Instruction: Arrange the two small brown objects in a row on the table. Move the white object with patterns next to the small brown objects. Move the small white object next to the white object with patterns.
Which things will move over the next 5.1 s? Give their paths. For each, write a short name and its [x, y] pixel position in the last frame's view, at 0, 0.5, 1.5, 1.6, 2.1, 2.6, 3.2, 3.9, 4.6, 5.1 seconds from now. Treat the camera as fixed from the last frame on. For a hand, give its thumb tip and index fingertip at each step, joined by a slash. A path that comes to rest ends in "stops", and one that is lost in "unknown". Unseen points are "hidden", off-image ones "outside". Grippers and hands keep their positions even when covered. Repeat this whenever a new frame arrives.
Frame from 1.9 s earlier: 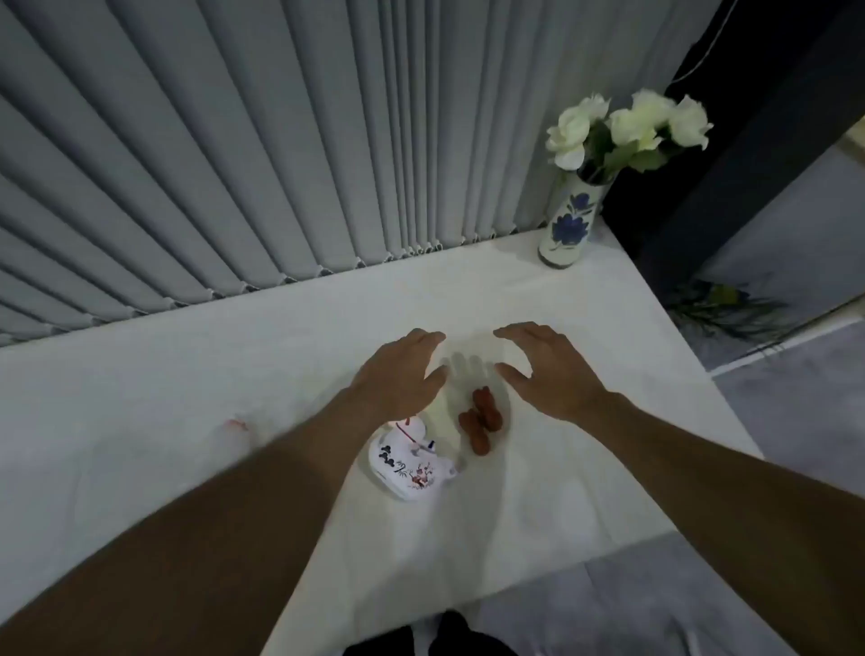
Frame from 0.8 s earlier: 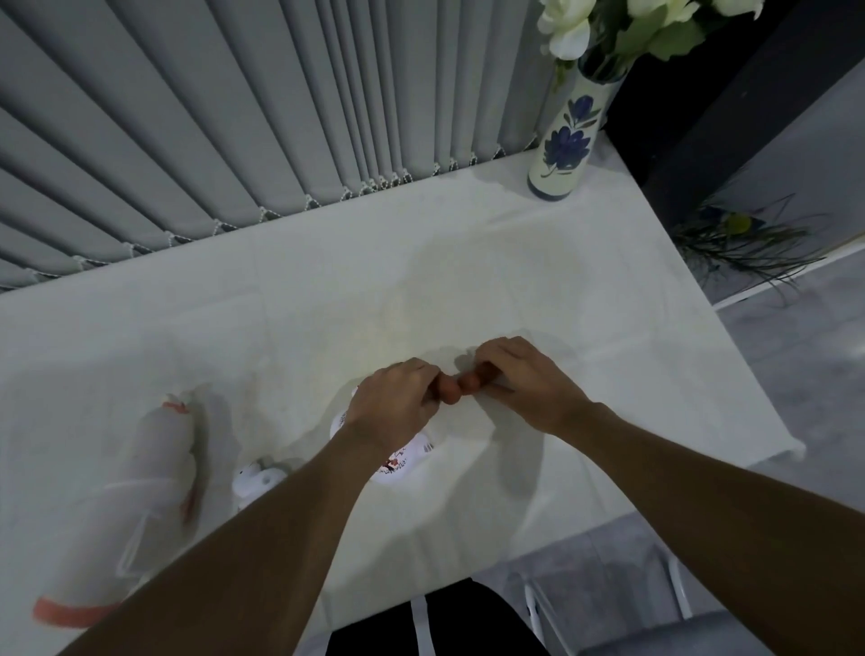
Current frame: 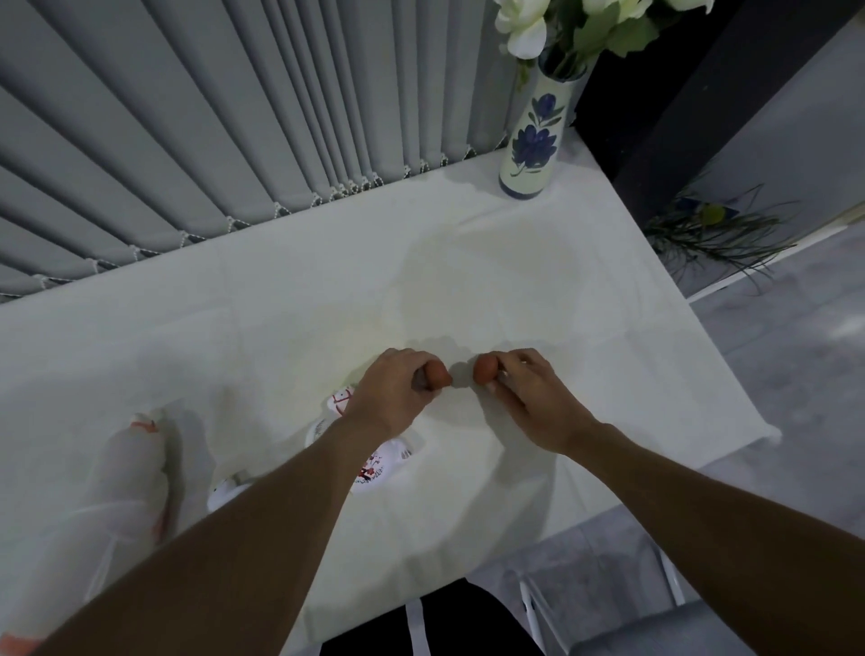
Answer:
white figurine with red and blue patterns: [372, 456] [372, 456] [357, 431] [357, 406] [377, 374] stops
small white cat figurine: [226, 492] [226, 492] [226, 492] [226, 492] [226, 492] [226, 492] [242, 498] [279, 418] [285, 421] [273, 429]
left hand: [433, 391]/[443, 379] [442, 392]/[447, 379] [363, 400]/[337, 390] [350, 377]/[319, 371] [373, 390]/[352, 358] [353, 412]/[315, 361] [265, 514]/[237, 489] [299, 437]/[271, 406] [292, 446]/[278, 418] [197, 496]/[124, 430]
right hand: [494, 378]/[485, 374] [496, 386]/[492, 379] [423, 471]/[422, 414] [423, 469]/[423, 413] [424, 468]/[423, 414] [410, 478]/[408, 422] [324, 521]/[310, 461] [366, 496]/[350, 445] [366, 495]/[350, 446] [270, 551]/[251, 495]

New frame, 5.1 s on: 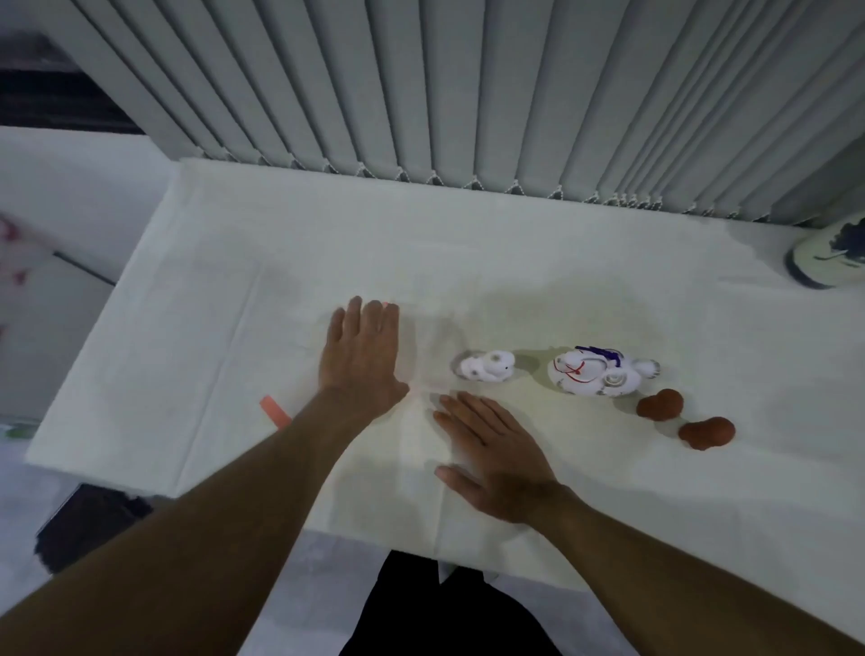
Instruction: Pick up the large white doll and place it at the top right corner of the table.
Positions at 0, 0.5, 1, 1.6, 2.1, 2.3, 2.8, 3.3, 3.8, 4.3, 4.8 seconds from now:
large white doll: [308, 379] [349, 344] [371, 300] [361, 299] [362, 306] [363, 306] [378, 286] [511, 206] [740, 201] [802, 200] [801, 198]
left hand: [409, 384]/[391, 304] [383, 382]/[338, 321] [415, 329]/[353, 278] [401, 333]/[352, 288] [376, 366]/[336, 312] [385, 375]/[346, 315] [400, 327]/[389, 288] [503, 253]/[503, 194] [718, 246]/[733, 193] [784, 240]/[788, 196] [787, 235]/[787, 202]
right hand: [439, 461]/[440, 408] [431, 470]/[430, 415] [430, 468]/[428, 413] [430, 468]/[428, 414] [408, 376]/[416, 308] [408, 354]/[405, 263] [402, 354]/[391, 287] [482, 273]/[519, 196] [672, 264]/[749, 203] [735, 252]/[805, 206] [731, 250]/[797, 214]

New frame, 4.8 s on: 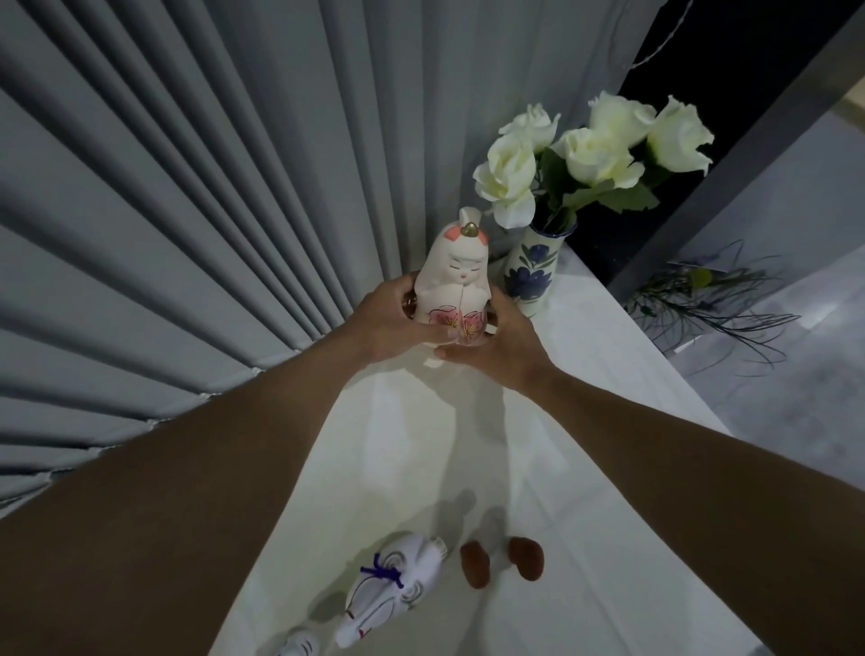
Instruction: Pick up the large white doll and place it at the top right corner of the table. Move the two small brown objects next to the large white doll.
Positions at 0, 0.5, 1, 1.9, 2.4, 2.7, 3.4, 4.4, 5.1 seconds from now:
small brown figurine: [474, 563] [474, 563] [474, 563] [489, 534] [491, 389] [502, 358] [503, 348] stops
small brown figurine: [526, 557] [526, 557] [526, 557] [535, 535] [540, 404] [539, 352] stops
white figurine with red and blue patterns: [389, 584] [389, 584] [389, 584] [389, 584] [389, 584] [389, 584] [389, 584] [389, 584] [417, 568]
left hand: [461, 337]/[448, 288] [456, 341]/[414, 282] [502, 522]/[480, 446] [466, 539]/[487, 540] [488, 408]/[502, 404] [498, 377]/[512, 371] [503, 365]/[503, 350] [483, 402]/[465, 369] [427, 629]/[403, 543]
right hand: [437, 355]/[463, 291] [441, 360]/[470, 293] [508, 438]/[520, 383] [529, 546]/[532, 552] [541, 419]/[535, 418] [538, 367]/[534, 366] [547, 366]/[537, 370] [523, 406]/[555, 378] [469, 577]/[484, 513]

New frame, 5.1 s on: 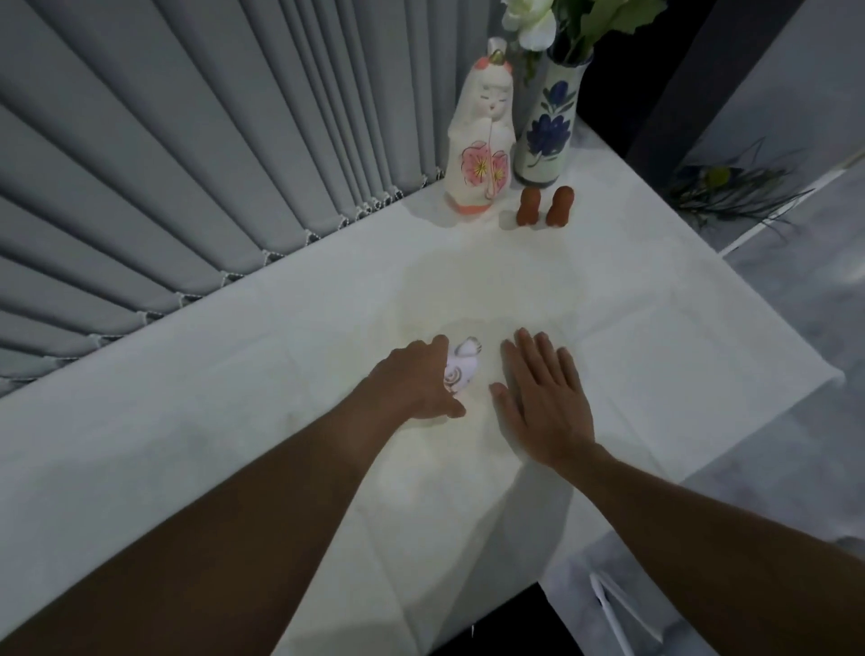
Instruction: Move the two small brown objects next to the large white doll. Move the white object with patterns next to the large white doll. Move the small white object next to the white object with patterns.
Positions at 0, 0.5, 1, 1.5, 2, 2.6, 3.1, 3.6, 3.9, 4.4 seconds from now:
white figurine with red and blue patterns: [456, 371] [468, 297] [498, 231] [492, 230] [486, 228] [480, 234] stops
small white cat figurine: hidden [353, 443] [353, 443] [353, 443] [353, 443] [353, 443] [353, 433] [380, 337] [405, 267] [412, 247]
left hand: [465, 408]/[442, 356] [473, 324]/[448, 287] [507, 253]/[488, 214] [501, 247]/[484, 198] [500, 251]/[477, 200] [380, 395]/[358, 365] [354, 455]/[330, 436] [364, 346]/[372, 330] [389, 271]/[401, 254] [409, 255]/[418, 239]
right hand: [500, 382]/[511, 341] [509, 360]/[529, 322] [531, 300]/[560, 261] [532, 299]/[559, 264] [530, 297]/[559, 260] [410, 398]/[423, 349] [403, 401]/[416, 347] [463, 330]/[491, 297] [476, 315]/[504, 274] [477, 314]/[504, 276]

